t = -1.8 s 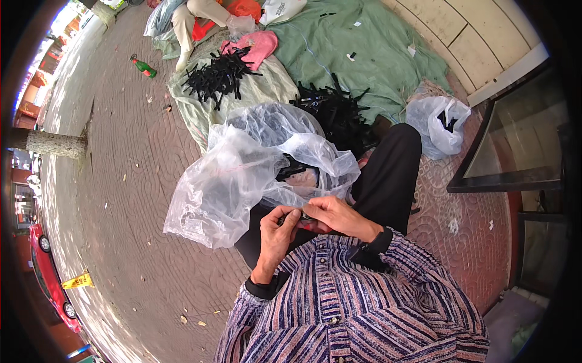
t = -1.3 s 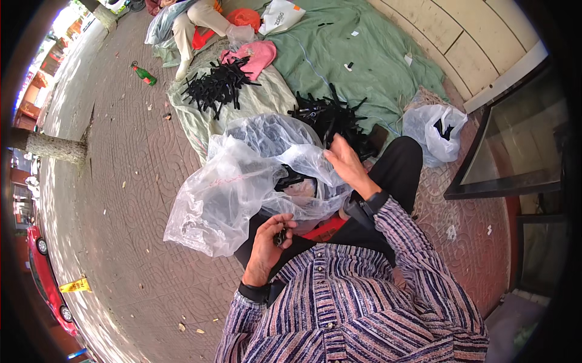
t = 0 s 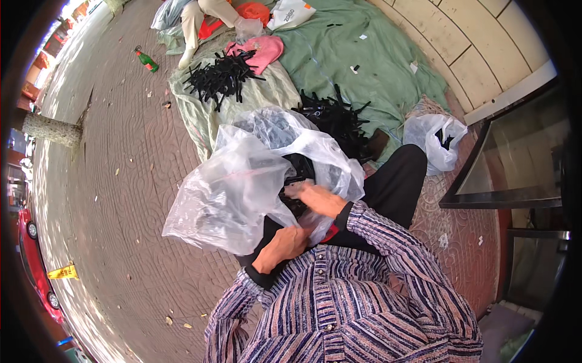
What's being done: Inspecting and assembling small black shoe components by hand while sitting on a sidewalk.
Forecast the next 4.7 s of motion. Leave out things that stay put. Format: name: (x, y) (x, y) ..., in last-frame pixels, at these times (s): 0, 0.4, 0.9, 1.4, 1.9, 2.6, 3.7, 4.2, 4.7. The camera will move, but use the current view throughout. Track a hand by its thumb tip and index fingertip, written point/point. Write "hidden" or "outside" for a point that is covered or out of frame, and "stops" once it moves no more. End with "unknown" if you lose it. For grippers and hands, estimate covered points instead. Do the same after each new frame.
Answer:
bunch of small metal buckles: hidden hidden (262, 235) (274, 242) (279, 237) (275, 234) (279, 231) stops
small black shoe strap: hidden hidden hidden (295, 206) (309, 206) (304, 230) (294, 225) (295, 218) (300, 217)
left hand: (304, 239)/(307, 232) (292, 247)/(292, 248) (267, 215)/(278, 214) (278, 220)/(286, 224) (289, 221)/(293, 217) (296, 232)/(295, 224) (298, 224)/(292, 220) stops
right hand: (306, 200)/(299, 194) (298, 195)/(297, 192) (308, 180)/(307, 176) (305, 213)/(305, 211) (316, 212)/(309, 202) (310, 236)/(306, 230) (297, 229)/(300, 219) (301, 221)/(302, 214) (304, 207)/(303, 211)

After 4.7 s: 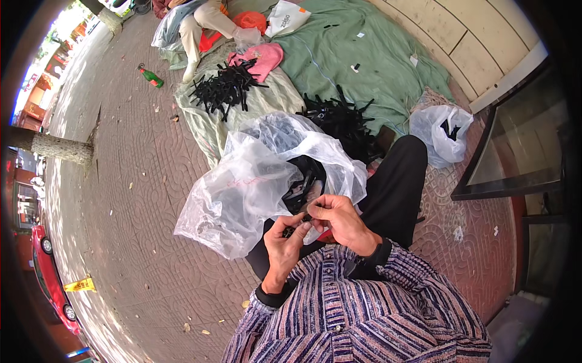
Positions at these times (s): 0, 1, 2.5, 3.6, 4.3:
bunch of small metal buckles: (287, 232) (284, 231) (287, 230) (290, 234) (302, 235)
small black shoe strap: (306, 218) (305, 220) (314, 225) (310, 226) (320, 231)
left hand: (306, 223)/(301, 218) (298, 222)/(301, 218) (302, 227)/(305, 217) (309, 232)/(306, 224) (321, 231)/(321, 223)
right hand: (309, 207)/(309, 211) (310, 207)/(309, 211) (313, 227)/(305, 213) (317, 224)/(310, 213) (323, 228)/(325, 237)

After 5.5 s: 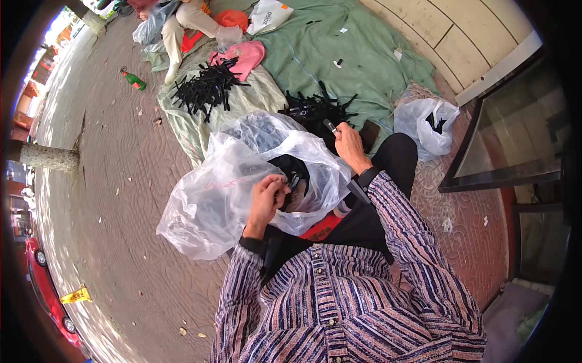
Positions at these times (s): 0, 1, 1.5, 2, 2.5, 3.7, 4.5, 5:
bunch of small metal buckles: hidden (269, 239) (264, 228) (261, 232) (266, 237) (270, 244) (270, 237) (273, 234)
small black shoe strap: hidden (302, 179) (297, 211) (292, 226) (283, 230) (289, 237) (288, 215) (287, 216)
left hand: (278, 179)/(284, 181) (271, 219)/(275, 216) (278, 222)/(278, 212) (276, 227)/(277, 217) (287, 234)/(284, 225) (290, 240)/(286, 233) (289, 227)/(286, 224) (287, 221)/(285, 218)
right hand: (336, 133)/(338, 132) (297, 170)/(295, 168) (308, 219)/(296, 206) (300, 230)/(295, 229) (295, 230)/(290, 223) (295, 237)/(300, 240) (292, 211)/(297, 220) (288, 209)/(292, 209)

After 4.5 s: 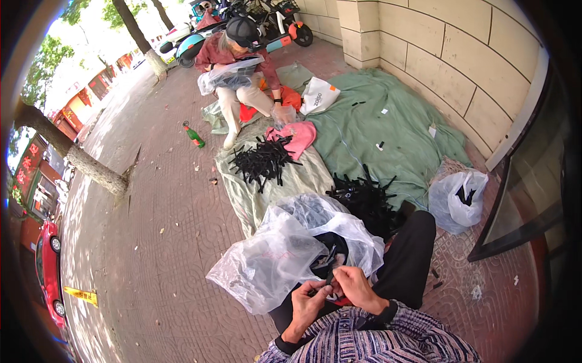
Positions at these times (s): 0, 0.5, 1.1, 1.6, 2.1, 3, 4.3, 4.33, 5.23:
bunch of small metal buckles: (311, 293) (315, 290) (315, 285) (313, 289) (309, 289) (314, 289) (322, 296) (323, 297) (315, 305)
right hand: (333, 274)/(336, 282) (330, 272)/(333, 273) (336, 268)/(335, 273) (333, 272)/(332, 276) (333, 280)/(334, 271) (338, 275)/(331, 282) (341, 280)/(342, 289) (340, 280)/(342, 289) (350, 240)/(347, 233)

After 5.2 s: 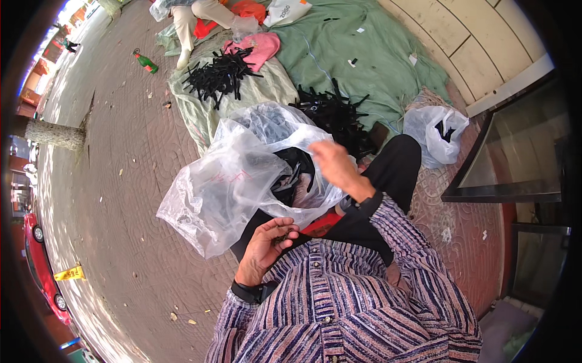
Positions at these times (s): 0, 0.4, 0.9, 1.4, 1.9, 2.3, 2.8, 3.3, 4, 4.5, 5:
bunch of small metal buckles: (280, 239) (276, 233) (281, 231) (280, 230) (276, 224) (273, 226) (278, 232) (279, 234) (274, 219) stops
small black shoe strap: hidden (308, 175) (313, 201) (310, 216) (303, 222) (301, 225) (296, 228) (301, 233) (294, 202) (295, 206) (295, 208)
left hand: (286, 228)/(292, 221) (285, 228)/(291, 219) (288, 216)/(292, 213) (283, 212)/(290, 210) (289, 219)/(292, 212) (287, 225)/(290, 214) (296, 234)/(297, 222) (301, 236)/(299, 227) (292, 212)/(290, 208) (289, 213)/(288, 206) (287, 210)/(292, 204)
right hand: (318, 159)/(314, 151) (305, 165)/(304, 164) (316, 208)/(307, 194) (316, 220)/(317, 209) (311, 221)/(307, 219) (309, 223)/(305, 222) (302, 226)/(299, 217) (305, 232)/(305, 234) (299, 198)/(298, 205) stops

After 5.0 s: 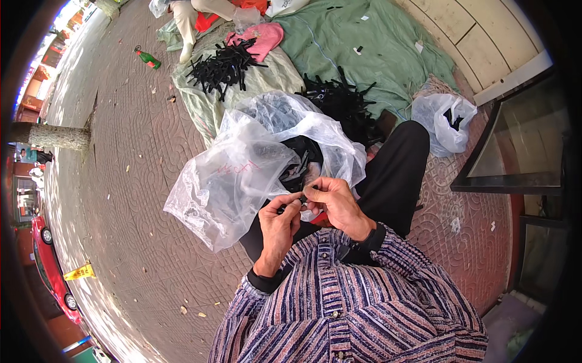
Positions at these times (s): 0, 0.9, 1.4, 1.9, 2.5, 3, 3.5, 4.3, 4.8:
bunch of small metal buckles: (282, 210) (284, 220) (284, 213) (283, 214) (289, 216) (294, 219) (299, 222) (286, 236) (288, 222)
small black shoe strap: (304, 198) (297, 194) (309, 203) (311, 211) (306, 203) (306, 208) (318, 176) hidden hidden
small black shoe strap: hidden hidden hidden hidden hidden hidden hidden (303, 163) (311, 191)
left hand: (296, 200)/(300, 194) (291, 201)/(295, 190) (301, 207)/(300, 196) (301, 210)/(297, 204) (309, 215)/(307, 207) (301, 202)/(309, 203) (303, 203)/(309, 198) (288, 220)/(300, 219) (290, 209)/(297, 203)
right hand: (306, 188)/(306, 193) (300, 220)/(296, 201) (309, 205)/(301, 192) (306, 201)/(300, 206) (310, 207)/(308, 201) (311, 203)/(319, 215) (334, 179)/(339, 180) (307, 181)/(307, 178) (328, 192)/(325, 186)

